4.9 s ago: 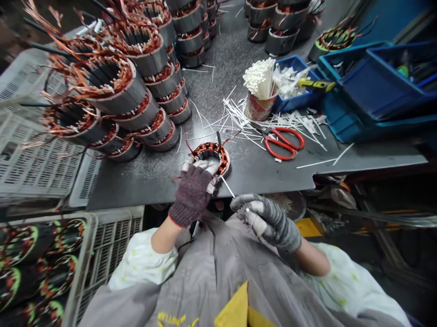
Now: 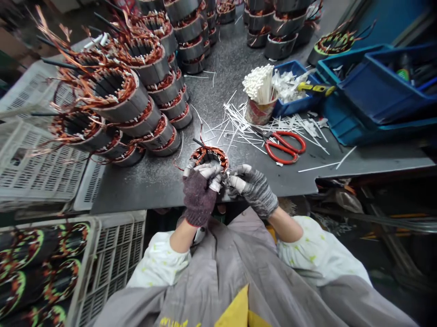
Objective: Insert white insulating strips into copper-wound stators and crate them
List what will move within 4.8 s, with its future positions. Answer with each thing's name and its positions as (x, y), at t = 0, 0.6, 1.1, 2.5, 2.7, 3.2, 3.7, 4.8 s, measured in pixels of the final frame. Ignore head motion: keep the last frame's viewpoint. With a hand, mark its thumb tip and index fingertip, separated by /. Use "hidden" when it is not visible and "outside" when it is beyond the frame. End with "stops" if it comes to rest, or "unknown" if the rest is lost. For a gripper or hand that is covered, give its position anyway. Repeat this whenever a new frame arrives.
thin white plastic strip: (226, 177) (223, 175) (245, 180) hidden hidden hidden hidden hidden
thin white plastic strip: hidden hidden hidden hidden hidden (247, 172) (247, 177) (221, 178)
left hand: (217, 176)/(216, 169) (220, 183)/(222, 173) (224, 179)/(220, 170) (210, 189)/(216, 179) (211, 189)/(218, 180) (208, 182)/(214, 173) (209, 182)/(215, 171) (212, 178)/(212, 168)
right hand: (227, 177)/(228, 177) (220, 178)/(223, 178) (229, 172)/(223, 164) (262, 92)/(262, 88) (268, 73)/(268, 74) (257, 182)/(255, 174) (255, 187)/(255, 183) (223, 180)/(223, 180)

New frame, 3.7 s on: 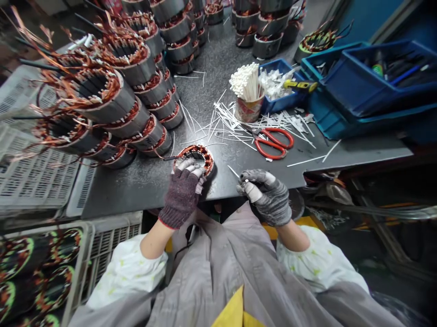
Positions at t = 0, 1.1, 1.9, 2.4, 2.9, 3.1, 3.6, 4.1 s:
copper-wound stator ring: (194, 163) (192, 163) (190, 164) (191, 164) (201, 172) (201, 171) (194, 162) (193, 163)
thin white plastic strip: (235, 174) (210, 177) (209, 174) (205, 174) (212, 165) (215, 161) (222, 153) hidden
red-handled scissors: (268, 141) (268, 141) (268, 141) (268, 141) (268, 141) (268, 141) (251, 170) (242, 170)
left hand: (199, 181)/(205, 170) (201, 177)/(201, 167) (203, 180)/(205, 171) (198, 183)/(200, 175) (206, 190)/(208, 184) (204, 184)/(204, 184) (190, 177)/(190, 172) (192, 177)/(191, 174)
right hand: (243, 183)/(243, 179) (212, 178)/(212, 178) (216, 167)/(214, 171) (212, 174)/(208, 182) unknown

